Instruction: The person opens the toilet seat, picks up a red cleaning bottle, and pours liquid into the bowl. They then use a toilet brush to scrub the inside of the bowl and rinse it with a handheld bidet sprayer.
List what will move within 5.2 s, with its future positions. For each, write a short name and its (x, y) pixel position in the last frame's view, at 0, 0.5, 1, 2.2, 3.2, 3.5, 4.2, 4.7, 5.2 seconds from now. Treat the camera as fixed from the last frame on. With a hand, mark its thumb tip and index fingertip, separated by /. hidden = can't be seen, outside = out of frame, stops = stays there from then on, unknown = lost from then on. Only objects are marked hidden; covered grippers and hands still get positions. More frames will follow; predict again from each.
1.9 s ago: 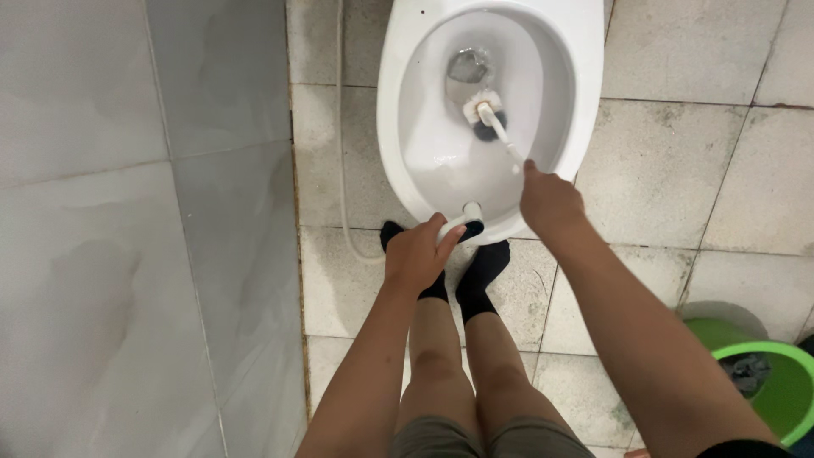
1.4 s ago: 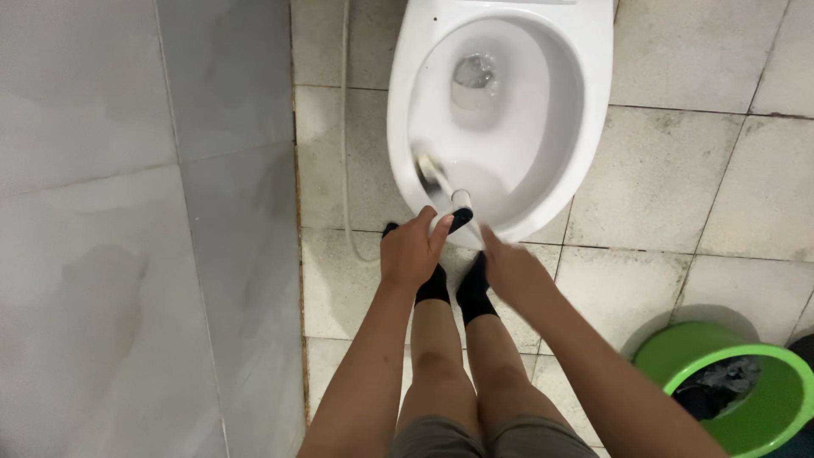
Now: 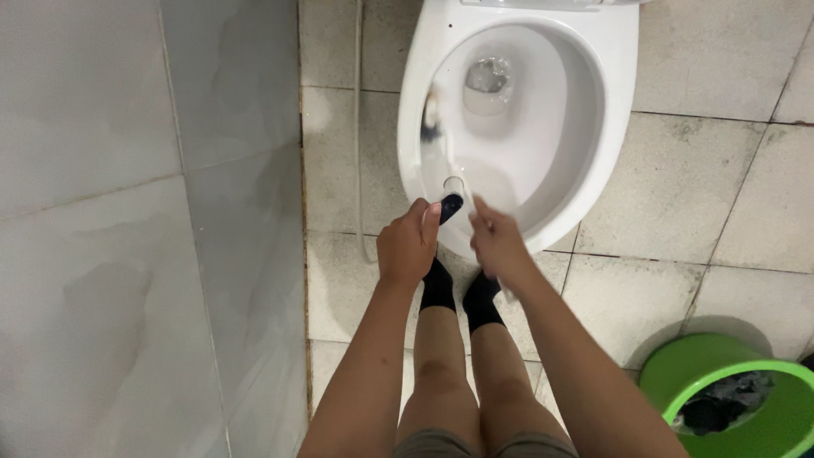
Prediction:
white toilet brush: (458, 169) (539, 110) (463, 161) (472, 140) (602, 132) (563, 229) (579, 200) (576, 187) (583, 177)
white handheld bidet sprayer: (446, 205) (439, 206) (436, 204) (445, 221) (472, 233) (476, 231) (474, 235) (471, 239) (467, 243)
left hand: (436, 205)/(430, 222) (426, 206)/(424, 222) (423, 205)/(421, 220) (432, 221)/(430, 232) (464, 232)/(450, 239) (471, 230)/(454, 238) (474, 234)/(453, 241) (469, 240)/(449, 247) (464, 243)/(444, 249)
right hand: (474, 212)/(477, 194) (526, 145)/(526, 133) (477, 206)/(481, 180) (491, 194)/(491, 176) (648, 183)/(636, 139) (617, 284)/(596, 238) (641, 227)/(637, 208) (632, 201)/(620, 181) (633, 180)/(623, 160)

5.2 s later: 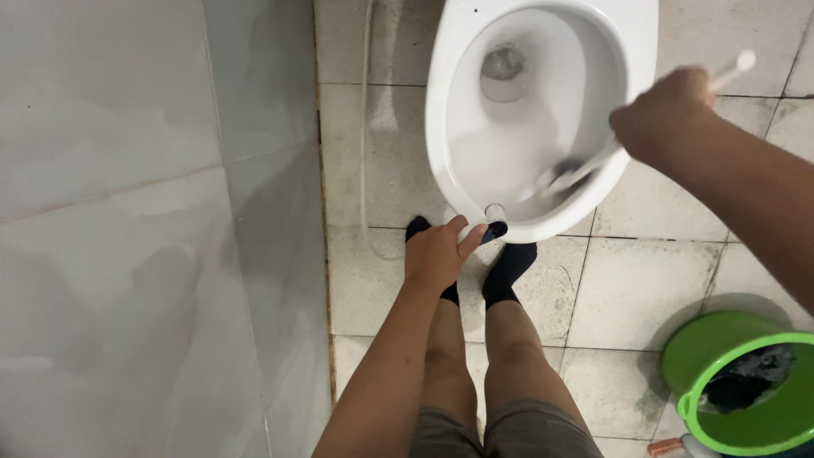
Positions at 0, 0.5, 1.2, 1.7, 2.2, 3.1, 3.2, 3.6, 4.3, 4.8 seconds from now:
white toilet brush: (600, 156) (565, 182) (570, 185) (508, 182) (497, 166) (481, 126) (476, 148) (585, 191) (568, 216) (593, 155)
left hand: (485, 228)/(464, 237) (496, 231)/(469, 251) (499, 248)/(470, 246) (488, 235)/(465, 237) (477, 226)/(452, 243) (472, 234)/(453, 241) (472, 233)/(454, 241) (475, 228)/(456, 239) (485, 228)/(464, 238) (495, 235)/(472, 240)
right hand: (652, 155)/(640, 136) (605, 174)/(600, 165) (622, 173)/(601, 166) (553, 206)/(536, 184) (542, 199)/(527, 179) (488, 166)/(490, 146) (498, 194)/(497, 169) (641, 221)/(616, 190) (621, 268)/(600, 222) (627, 202)/(617, 170)

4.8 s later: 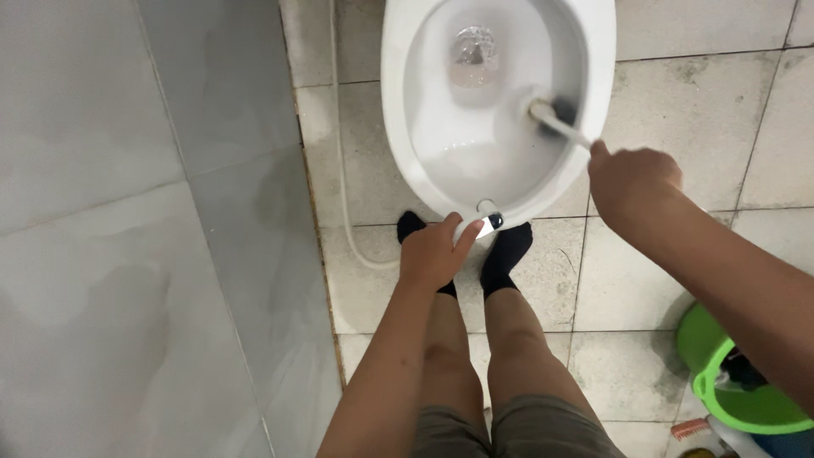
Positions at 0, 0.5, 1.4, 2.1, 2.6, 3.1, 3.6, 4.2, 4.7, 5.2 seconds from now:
white toilet brush: (572, 134) (490, 189) (471, 106) (466, 132) (488, 161) (463, 77) (466, 1) outside (471, 107) (478, 184)
white handheld bidet sprayer: (483, 221) (481, 228) (465, 223) (426, 151) (428, 98) (445, 109) (444, 111) (441, 110) (418, 172) (420, 203)
left hand: (478, 225)/(458, 232) (477, 231)/(458, 242) (461, 228)/(448, 231) (418, 169)/(422, 167) (421, 120)/(426, 115) (430, 131)/(443, 130) (431, 128)/(443, 129) (428, 126)/(438, 128) (408, 187)/(411, 180) (412, 210)/(410, 210)
right hand: (610, 178)/(599, 146) (537, 213)/(524, 193) (490, 141)/(486, 126) (483, 170)/(480, 153) (503, 218)/(500, 195) (495, 152)/(493, 123) (527, 54)/(511, 15) (522, 43)/(506, 12) (545, 144)/(509, 113) (557, 221)/(519, 185)

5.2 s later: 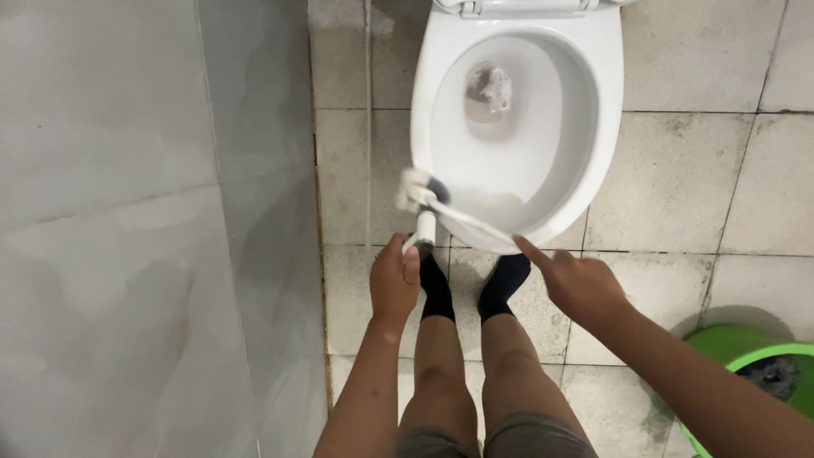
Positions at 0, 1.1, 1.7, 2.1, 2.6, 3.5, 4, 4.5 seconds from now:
white toilet brush: (478, 224) (452, 178) (476, 185) (465, 183) (468, 186) (531, 65) (588, 88) (625, 143)
white handheld bidet sprayer: (422, 238) (446, 265) (431, 217) (430, 210) (435, 186) (498, 142) (560, 151) (607, 160)
left hand: (416, 245)/(412, 243) (439, 259)/(432, 265) (431, 231)/(422, 230) (430, 224)/(422, 224) (432, 199)/(426, 202) (495, 161)/(481, 161) (563, 167)/(531, 160) (606, 175)/(577, 166)
right hand: (551, 265)/(516, 228) (517, 235)/(488, 197) (520, 240)/(510, 210) (512, 226)/(500, 196) (504, 226)/(496, 195) (601, 111)/(577, 83) (633, 143)/(623, 116) (641, 204)/(645, 173)

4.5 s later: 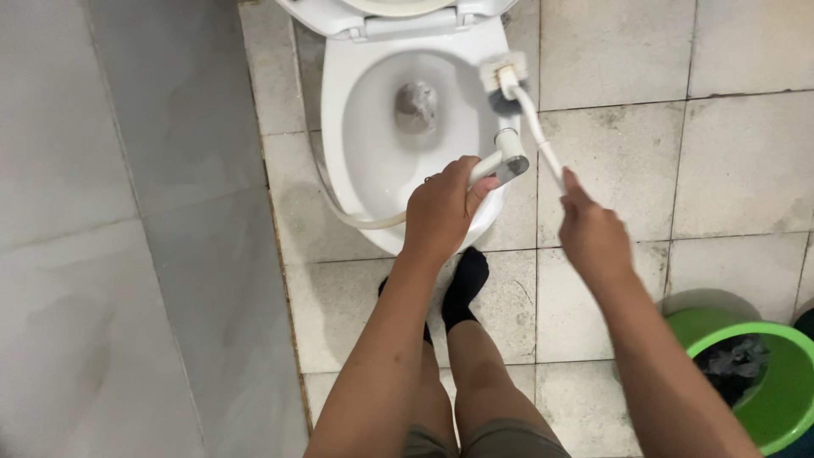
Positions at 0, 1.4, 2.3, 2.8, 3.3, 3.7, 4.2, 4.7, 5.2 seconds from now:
white toilet brush: (541, 140) (531, 94) (528, 51) (541, 156) (531, 144) (530, 153) (516, 234) (491, 299) (500, 283)
white handheld bidet sprayer: (502, 162) (524, 155) (517, 170) (508, 158) (521, 160) (511, 207) (486, 283) (480, 308) (490, 312)
left hand: (498, 177)/(481, 170) (517, 170)/(497, 165) (516, 184)/(492, 180) (503, 171)/(483, 173) (515, 175)/(495, 170) (509, 224)/(487, 210) (489, 302)/(461, 285) (482, 329)/(454, 310) (495, 336)/(462, 315)
right hand: (563, 199)/(564, 168) (543, 159)/(545, 121) (540, 100)/(546, 73) (549, 211)/(554, 182) (535, 207)/(543, 175) (538, 218)/(545, 186) (516, 289)/(525, 261) (484, 343)/(495, 321) (484, 340)/(495, 317)

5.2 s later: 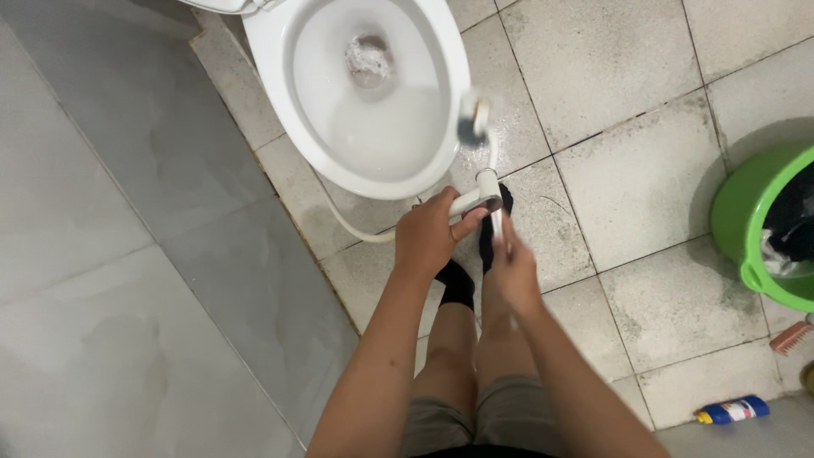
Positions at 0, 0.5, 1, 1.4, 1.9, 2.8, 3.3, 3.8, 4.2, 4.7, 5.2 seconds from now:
white toilet brush: (493, 172) (491, 158) (473, 184) (484, 134) (468, 68) (461, 41) (494, 76) (468, 197) (488, 164) (509, 168) (511, 177)
white handheld bidet sprayer: (480, 195) (475, 212) (448, 209) (443, 175) (449, 98) (431, 73) (453, 169) (445, 224) (435, 226) (435, 223) (447, 213)
left hand: (489, 214)/(457, 211) (484, 228)/(458, 220) (455, 222)/(433, 216) (450, 190)/(431, 183) (450, 118)/(435, 115) (438, 91)/(414, 91) (458, 189)/(435, 178) (447, 243)/(425, 231) (440, 243)/(419, 233) (439, 242)/(419, 229) (454, 236)/(432, 223)
right hand: (497, 234)/(501, 208) (496, 223)/(499, 196) (500, 248)/(500, 213) (523, 201)/(518, 167) (506, 137)/(502, 100) (514, 109)/(502, 70) (531, 144)/(525, 108) (525, 252)/(508, 220) (528, 228)/(523, 198) (556, 222)/(542, 194) (582, 210)/(549, 189)

